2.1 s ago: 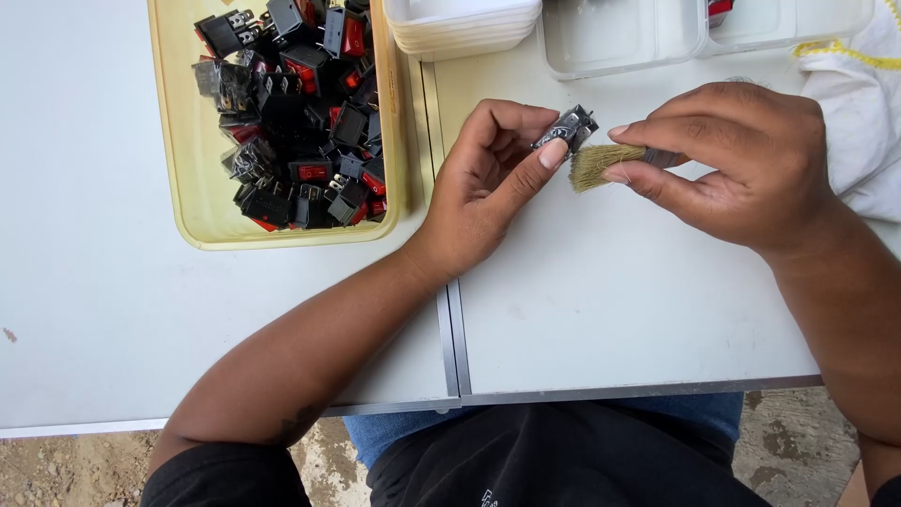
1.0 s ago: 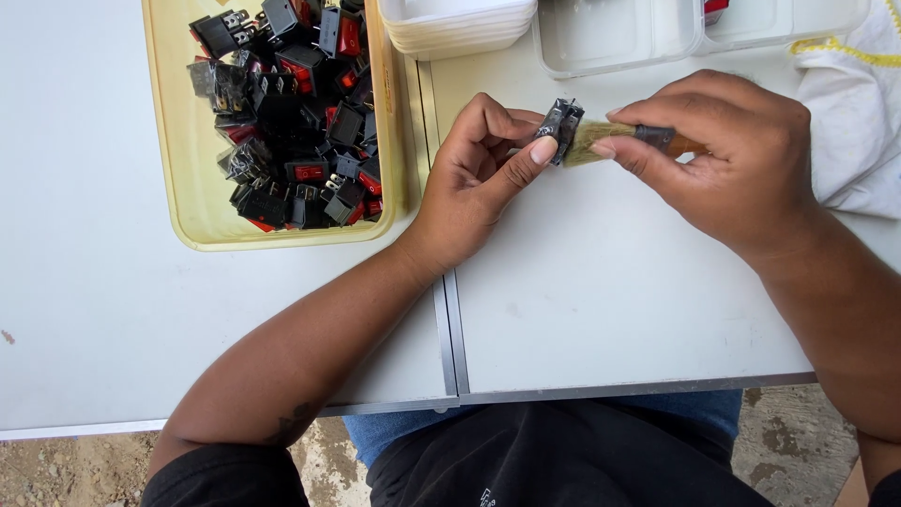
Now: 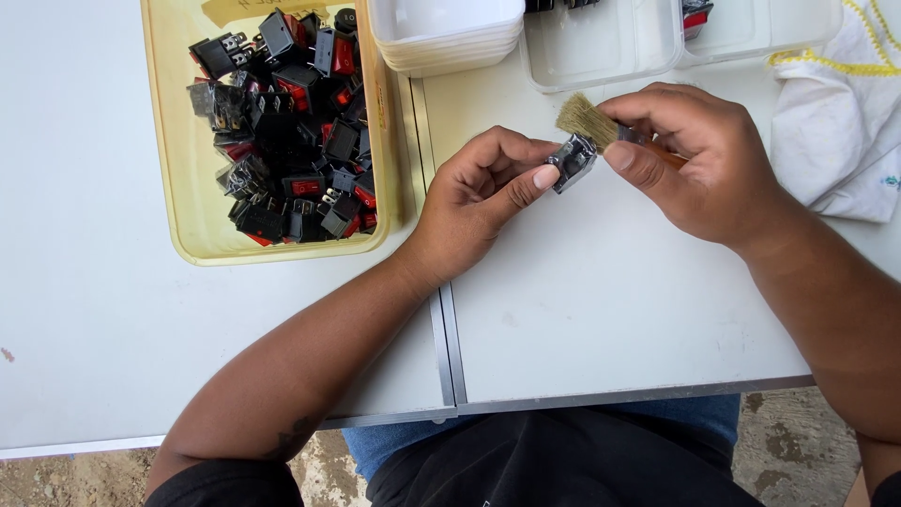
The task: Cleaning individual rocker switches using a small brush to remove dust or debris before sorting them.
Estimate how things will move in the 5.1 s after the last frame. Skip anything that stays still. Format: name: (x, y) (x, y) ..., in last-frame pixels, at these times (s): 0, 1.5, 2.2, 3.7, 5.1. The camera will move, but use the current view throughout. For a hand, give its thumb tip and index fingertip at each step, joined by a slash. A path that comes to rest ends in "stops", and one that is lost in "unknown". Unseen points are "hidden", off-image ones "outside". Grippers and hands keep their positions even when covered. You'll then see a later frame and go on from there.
small bristle brush: (636, 141) (644, 149) (659, 140) (653, 152) (688, 148)
black and red rocker switch: (572, 162) (553, 167) (556, 167) (552, 164) (516, 131)
left hand: (548, 180)/(551, 161) (549, 196)/(556, 142) (556, 204)/(550, 150) (552, 195)/(552, 144) (481, 121)/(533, 136)
right hand: (612, 150)/(604, 115) (599, 152)/(605, 129) (606, 137)/(622, 109) (594, 151)/(618, 127) (702, 203)/(638, 127)

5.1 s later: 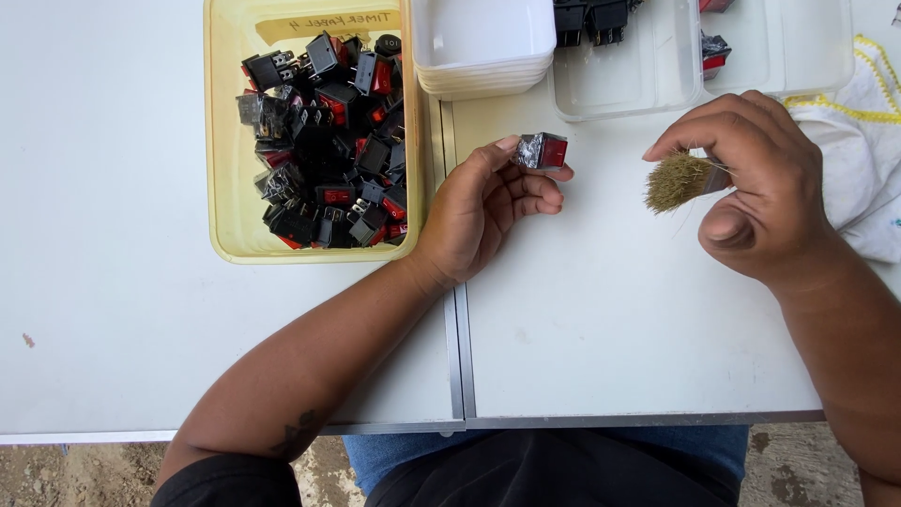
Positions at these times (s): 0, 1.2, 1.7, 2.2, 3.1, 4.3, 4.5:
small bristle brush: (708, 176) (715, 165) (699, 165) (702, 179) (716, 152) (672, 183) (673, 191)
black and red rocker switch: (541, 152) (580, 182) (583, 186) (580, 177) (599, 198) (575, 162) (562, 148)
left hand: (509, 141)/(556, 158) (556, 184)/(578, 175) (554, 187)/(583, 174) (551, 180)/(576, 166) (580, 208)/(594, 191) (546, 171)/(575, 167) (535, 155)/(560, 154)
right hand: (722, 228)/(659, 155) (651, 151)/(698, 160) (635, 150)/(681, 162) (644, 175)/(677, 179) (656, 132)/(694, 140) (606, 160)/(661, 173) (603, 176)/(660, 179)

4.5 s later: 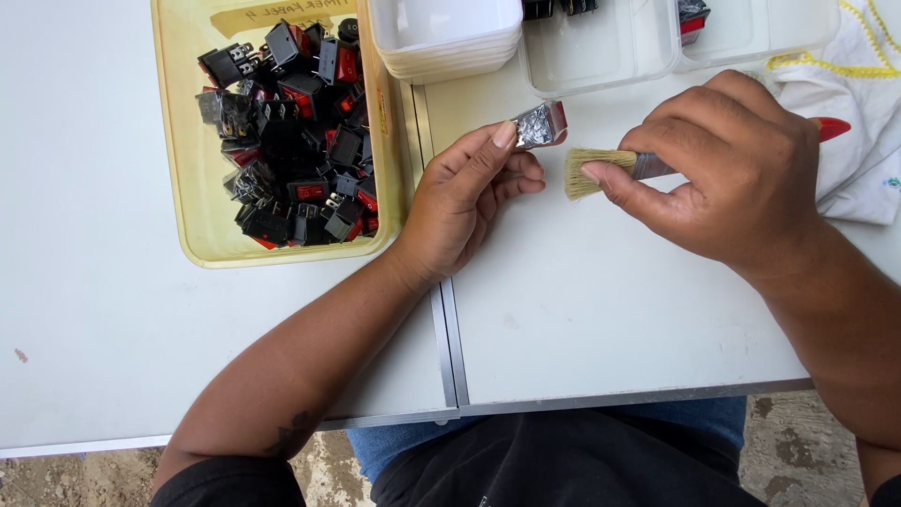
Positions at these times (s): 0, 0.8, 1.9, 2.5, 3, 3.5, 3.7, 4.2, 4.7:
small bristle brush: (652, 163) (672, 138) hidden (847, 66) (828, 84) (820, 114) (739, 214) (685, 168) (654, 155)
black and red rocker switch: (539, 125) (554, 146) (755, 7) stops
black and red rocker switch: (225, 111) (225, 111) (225, 111) (225, 111) (222, 106) (367, 37) (612, 194) (584, 179) (553, 149)
left hand: (506, 136)/(534, 132) (523, 164)/(549, 136) (563, 195)/(593, 178) (541, 227)/(516, 225) (211, 148)/(197, 70) (430, 80)/(391, 33) (580, 181)/(577, 156) (588, 225)/(591, 159) (560, 187)/(555, 136)
right hand: (579, 153)/(638, 152) (606, 117)/(658, 128) unknown

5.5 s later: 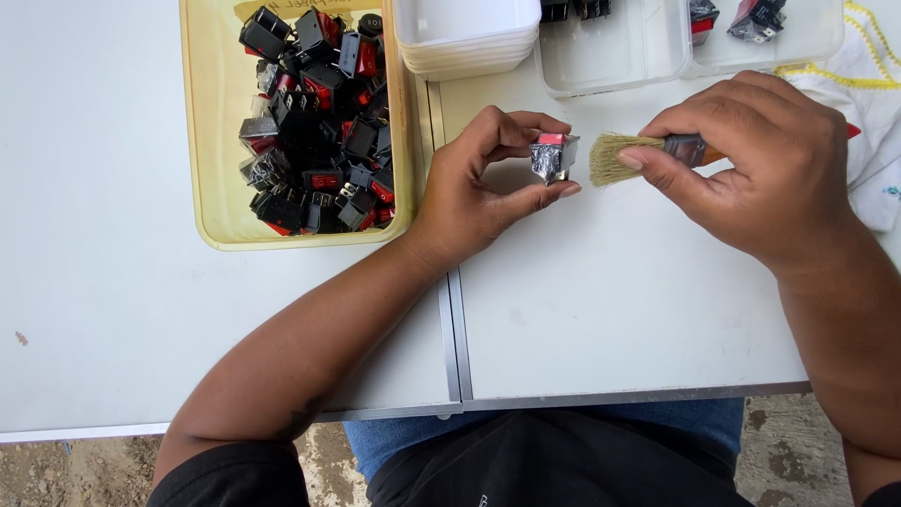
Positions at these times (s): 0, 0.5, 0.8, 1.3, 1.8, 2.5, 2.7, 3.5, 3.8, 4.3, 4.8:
small bristle brush: (683, 149) (663, 156) (674, 137) (657, 160) (667, 161) (658, 161) (667, 122) (663, 170) (638, 176) (663, 134) (685, 140)
black and red rocker switch: (553, 156) (558, 166) (551, 157) (555, 164) (557, 172) (561, 185) (565, 183) (558, 174) stops
left hand: (573, 196)/(524, 160) (576, 203)/(530, 165) (573, 196)/(524, 160) (573, 206)/(529, 163) (579, 207)/(556, 156) (580, 218)/(570, 161) (581, 221)/(570, 160) (575, 208)/(567, 159) (576, 210)/(539, 114) (580, 214)/(541, 101) (579, 212)/(542, 100)
right hand: (616, 139)/(658, 141) (598, 147)/(637, 141) (604, 134)/(645, 129) (589, 152)/(636, 141) (600, 158)/(643, 140) (587, 168)/(630, 143) (599, 132)/(643, 115) (593, 221)/(607, 152) (581, 172)/(619, 158) (589, 133)/(644, 126) (615, 140)/(653, 129)

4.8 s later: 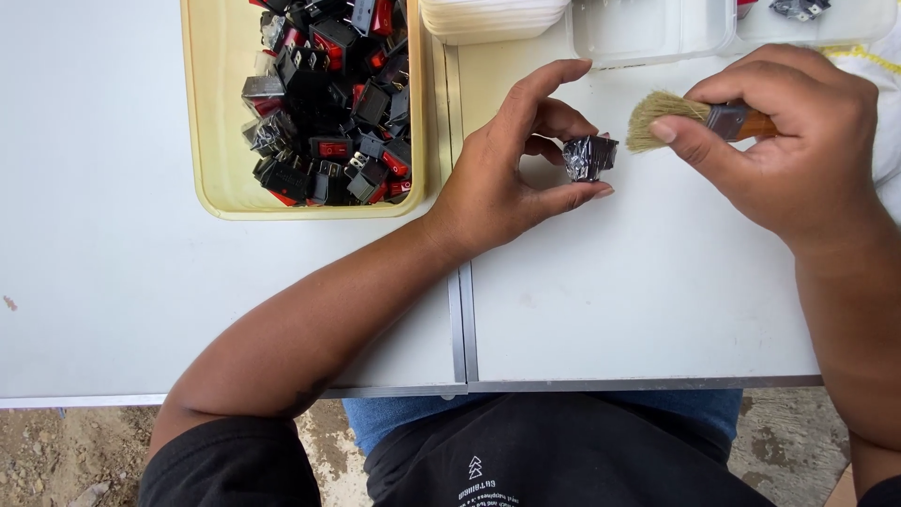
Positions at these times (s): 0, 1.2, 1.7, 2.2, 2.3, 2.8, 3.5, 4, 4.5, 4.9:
small bristle brush: (725, 121) (664, 220) (779, 83) (724, 135) (698, 152) (743, 141) (704, 126) (718, 111) (728, 101) (725, 105)
black and red rocker switch: (590, 156) (612, 173) (606, 138) (610, 138) (606, 148) (614, 139) (610, 140) (607, 129) (609, 138) (595, 137)
left hand: (607, 195)/(579, 70) (608, 207)/(619, 137) (598, 173)/(606, 121) (601, 177)/(613, 117) (601, 180)/(613, 123) (602, 172)/(619, 121) (600, 165)/(614, 117) (600, 157)/(608, 115) (597, 161)/(611, 120) (589, 157)/(599, 124)
right hand: (648, 119)/(690, 109) (613, 229)/(643, 143) (786, 61)/(765, 87) (653, 150)/(689, 125) (639, 151)/(677, 127) (692, 135)/(704, 109) (646, 124)/(672, 108) (660, 105)/(690, 90) stops

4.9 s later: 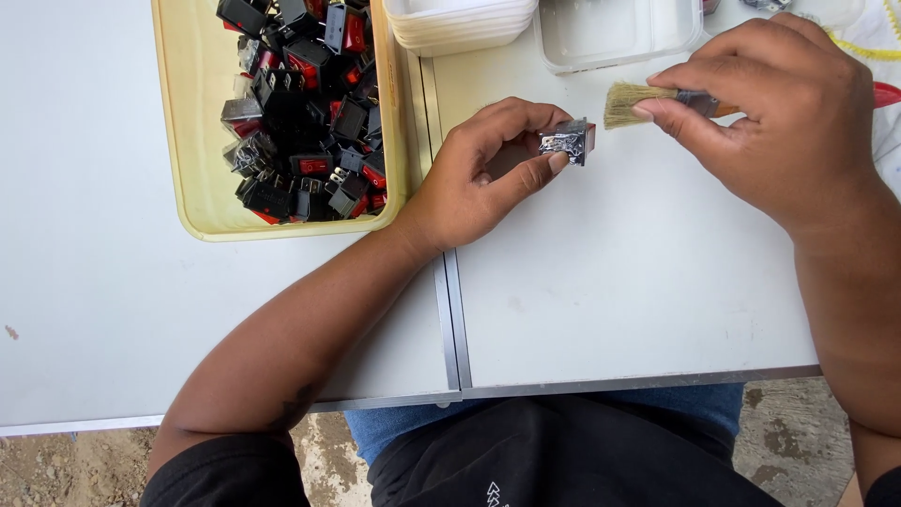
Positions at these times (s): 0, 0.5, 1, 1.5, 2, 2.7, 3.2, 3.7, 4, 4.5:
small bristle brush: (695, 103) (672, 126) (683, 138) (689, 148) (694, 136) (677, 113) (672, 121) (673, 137) (686, 108) (683, 120)
right hand: (629, 106)/(659, 85) (625, 139)/(634, 116) (646, 159)/(646, 128) (652, 158)/(657, 129) (658, 148)/(663, 121) (627, 116)/(644, 100) (625, 126)/(638, 104) (635, 145)/(644, 125) (628, 106)/(651, 93) (626, 124)/(643, 106)

